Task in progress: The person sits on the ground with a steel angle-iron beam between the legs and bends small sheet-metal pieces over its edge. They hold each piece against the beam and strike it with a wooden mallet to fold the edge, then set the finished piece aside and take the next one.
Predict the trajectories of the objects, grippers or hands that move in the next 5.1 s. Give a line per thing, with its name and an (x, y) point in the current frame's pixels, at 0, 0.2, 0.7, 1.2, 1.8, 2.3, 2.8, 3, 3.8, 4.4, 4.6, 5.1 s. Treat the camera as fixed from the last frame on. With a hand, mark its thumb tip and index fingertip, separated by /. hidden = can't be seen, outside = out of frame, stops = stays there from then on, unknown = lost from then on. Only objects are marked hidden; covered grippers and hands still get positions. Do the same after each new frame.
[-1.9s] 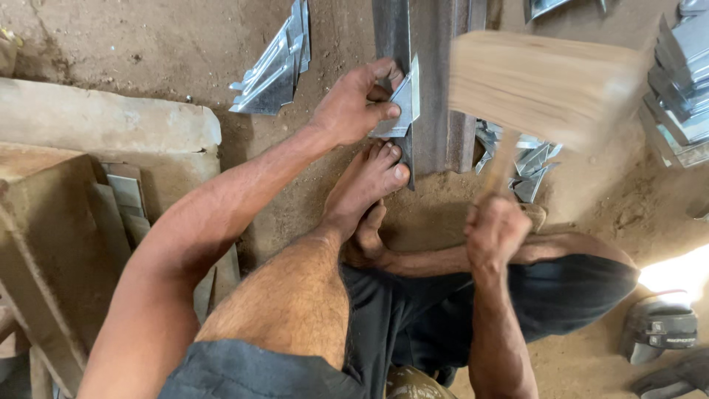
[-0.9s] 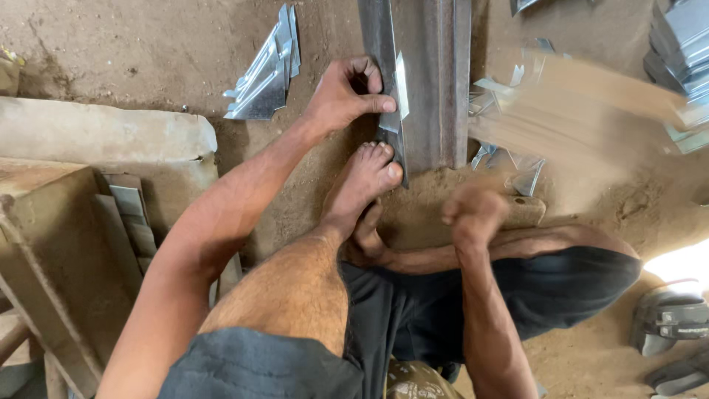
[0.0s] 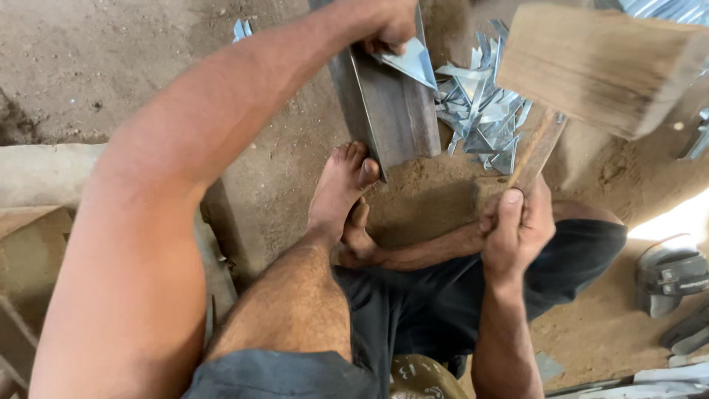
wooden mallet: (593, 75) (506, 61) (474, 78) (472, 133) (484, 136) (547, 117) (556, 99) (546, 139) (447, 61) (683, 120) (497, 40) (653, 130)
triangular sheet-metal piece: (412, 62) (407, 66) (407, 64) (428, 193) (361, 70) (358, 70) (360, 72) (358, 71) (351, 67) (359, 69) stops
left hand: (397, 44)/(393, 36) (394, 51)/(382, 45) (391, 46)/(391, 43) (401, 213)/(406, 194) (346, 70)/(341, 78) (343, 70)/(341, 82) (344, 70)/(338, 81) (343, 70)/(336, 79) (345, 68)/(341, 78) (345, 69)/(339, 75) (346, 68)/(338, 76) (363, 79)/(334, 51)
right hand: (503, 183)/(504, 164) (482, 177)/(482, 163) (467, 188)/(481, 169) (443, 204)/(443, 195) (484, 216)/(500, 203) (477, 201)/(474, 196) (495, 202)/(495, 206) (475, 191)/(471, 199) (469, 164)/(458, 172) (525, 178)/(482, 183) (479, 146)/(456, 166) (500, 179)/(468, 195)

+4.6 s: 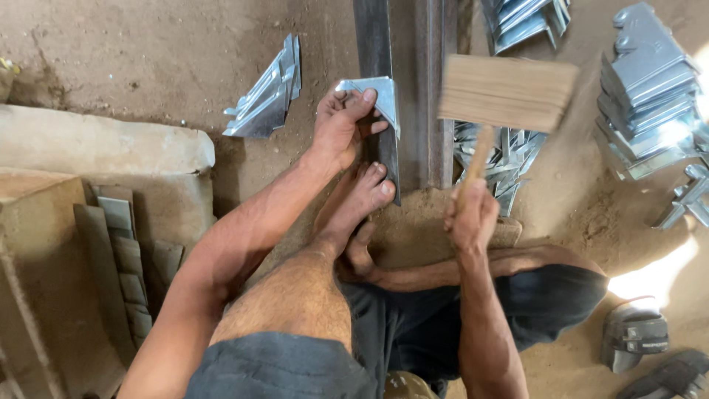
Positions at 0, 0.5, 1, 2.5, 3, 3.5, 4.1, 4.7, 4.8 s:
wooden mallet: (505, 95) (624, 193) (576, 106) (486, 118) (556, 161) (436, 164) (459, 162) (501, 158) (506, 149)
triangular sheet-metal piece: (379, 95) (383, 100) (382, 97) (430, 104) (471, 123) hidden hidden hidden hidden
triangular sheet-metal piece: hidden hidden hidden hidden hidden (258, 98) (274, 91) (377, 142) (382, 138)
left hand: (372, 94)/(363, 99) (387, 106)/(364, 78) (387, 107)/(365, 81) (402, 136)/(410, 122) (419, 143)/(448, 130) (246, 120)/(236, 95) (269, 126)/(258, 103) (375, 135)/(377, 120) (389, 129)/(390, 117)
right hand: (477, 183)/(454, 197) (493, 214)/(461, 224) (488, 186)/(455, 197) (475, 201)/(491, 183) (486, 224)/(491, 209) (420, 235)/(434, 218) (433, 229)/(438, 210) (449, 243)/(467, 221) (454, 236)/(467, 226)

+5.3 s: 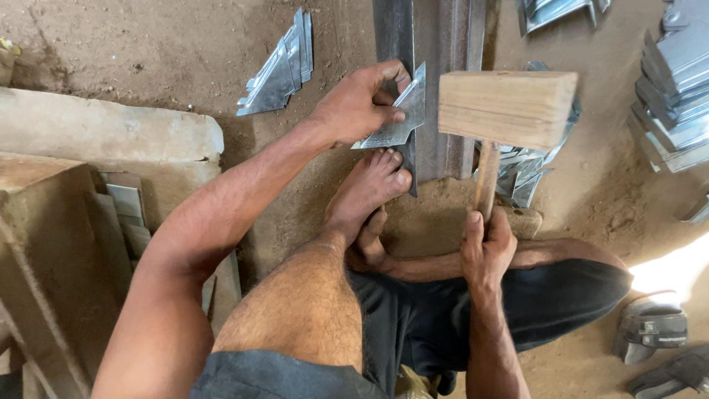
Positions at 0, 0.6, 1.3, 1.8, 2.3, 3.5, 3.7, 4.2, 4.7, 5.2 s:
wooden mallet: (506, 111) (548, 112) (563, 110) (664, 190) (494, 109) (608, 130) (542, 104) (503, 159) (504, 155) (577, 166)
triangular sheet-metal piece: (403, 114) (403, 114) (406, 111) (406, 109) (407, 107) (449, 82) (448, 81) (439, 114) (427, 158) (397, 81)
left hand: (405, 116)/(404, 94) (402, 116)/(401, 96) (401, 114)/(401, 93) (402, 115)/(393, 102) (401, 112)/(385, 100) (430, 57)/(435, 58) (429, 57)/(435, 58) (439, 147)/(447, 135) (417, 144)/(412, 145) (383, 78)/(381, 79)
right hand: (475, 211)/(472, 220) (486, 200)/(488, 206) (499, 216)/(485, 213) (518, 220)/(488, 213) (550, 217)/(499, 213) (503, 209)/(521, 186) (488, 209)/(512, 185) (479, 247)/(513, 226) (462, 211)/(482, 193) (492, 239)/(495, 231)

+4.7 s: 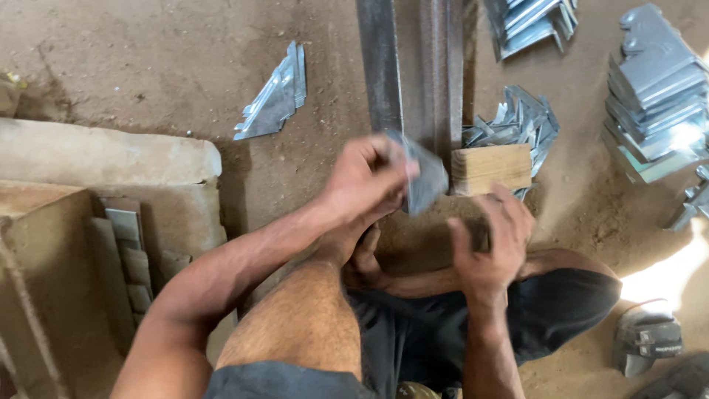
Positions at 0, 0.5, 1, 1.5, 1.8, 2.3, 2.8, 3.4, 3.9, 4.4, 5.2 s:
wooden mallet: (491, 170) (559, 178) (455, 146) (544, 138) (494, 124) (555, 107) (615, 127) (645, 150) (481, 89) (645, 128) (507, 118)
triangular sheet-metal piece: (419, 174) (388, 104) (386, 99) (391, 101) (389, 101) (390, 99) (392, 100) (390, 101) (387, 99) (449, 96) (443, 107)
left hand: (409, 162)/(404, 162) (374, 102)/(373, 102) (376, 99)/(372, 101) (378, 97)/(371, 100) (378, 96)/(371, 100) (379, 96)/(375, 99) (380, 95)/(366, 76) (390, 106)/(368, 78) (390, 105)/(370, 76) (417, 138)/(432, 117) (416, 140)/(420, 129)
right hand: (455, 224)/(472, 205) (485, 251)/(488, 243) (463, 226)/(477, 229) (494, 237)/(484, 238) (479, 216)/(471, 211) (496, 216)/(479, 218) (538, 232)/(506, 236) (518, 215)/(471, 213) (472, 190)/(451, 206) (534, 215)/(534, 193) (494, 209)/(510, 193)

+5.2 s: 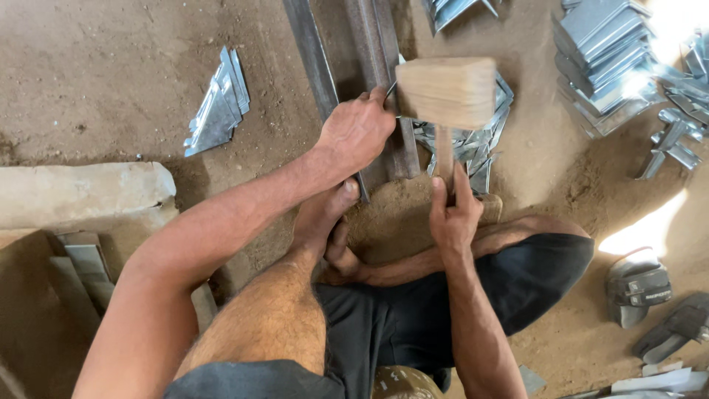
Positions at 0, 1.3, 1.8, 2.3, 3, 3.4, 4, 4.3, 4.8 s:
wooden mallet: (446, 93) (427, 157) (428, 157) (429, 159) (436, 152) (468, 138) (457, 93) (548, 122) (459, 91)
triangular sheet-metal piece: hidden hidden (233, 95) (230, 105) (236, 102) (328, 116) (347, 118) stops
left hand: (371, 126)/(373, 115) (258, 102)/(242, 82) (233, 134)/(215, 112) (212, 126)/(204, 108) (240, 130)/(211, 109) (326, 116)/(318, 103) (349, 122)/(346, 98) (347, 123)/(344, 103) (349, 121)/(344, 89)
right hand: (451, 181)/(464, 164) (408, 227)/(421, 211) (410, 226)/(419, 212) (412, 230)/(422, 212) (415, 225)/(422, 210) (435, 227)/(440, 207) (440, 196)/(438, 193) (465, 217)/(455, 208) (443, 192)/(449, 200)

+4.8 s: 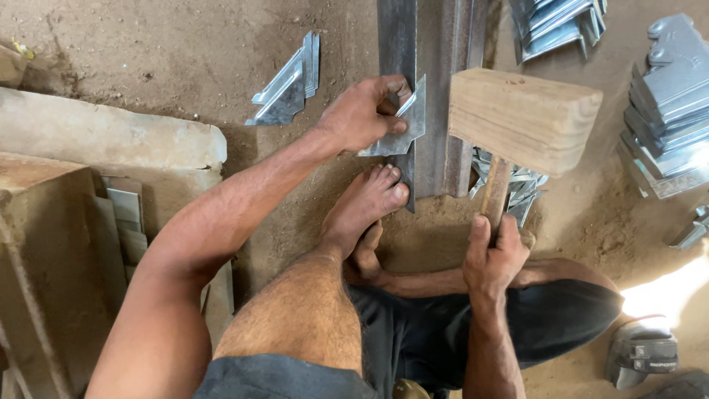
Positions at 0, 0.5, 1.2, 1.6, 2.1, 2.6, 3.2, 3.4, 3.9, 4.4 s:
wooden mallet: (521, 122) (494, 118) (554, 150) (687, 288) (524, 98) (598, 138) (542, 126) (506, 129) (504, 182) (494, 180)
triangular sheet-metal piece: (404, 123) (403, 123) (403, 118) (405, 112) (403, 115) (446, 100) (446, 102) (439, 100) (423, 100) (402, 100)
left hand: (405, 127)/(407, 95) (402, 127)/(405, 102) (397, 126)/(388, 112) (404, 118)/(387, 109) (402, 126)/(388, 131) (447, 83)/(444, 73) (445, 86)/(436, 64) (441, 86)/(429, 70) (423, 259)/(436, 241) (394, 105)/(382, 110)
right hand: (481, 215)/(483, 224) (495, 214)/(493, 216) (490, 216)/(469, 218) (568, 293)/(524, 258) (477, 197)/(459, 211) (521, 239)/(527, 222) (492, 229)/(493, 216) (483, 232)/(492, 217) (461, 255)/(468, 243) (473, 242)/(508, 218)

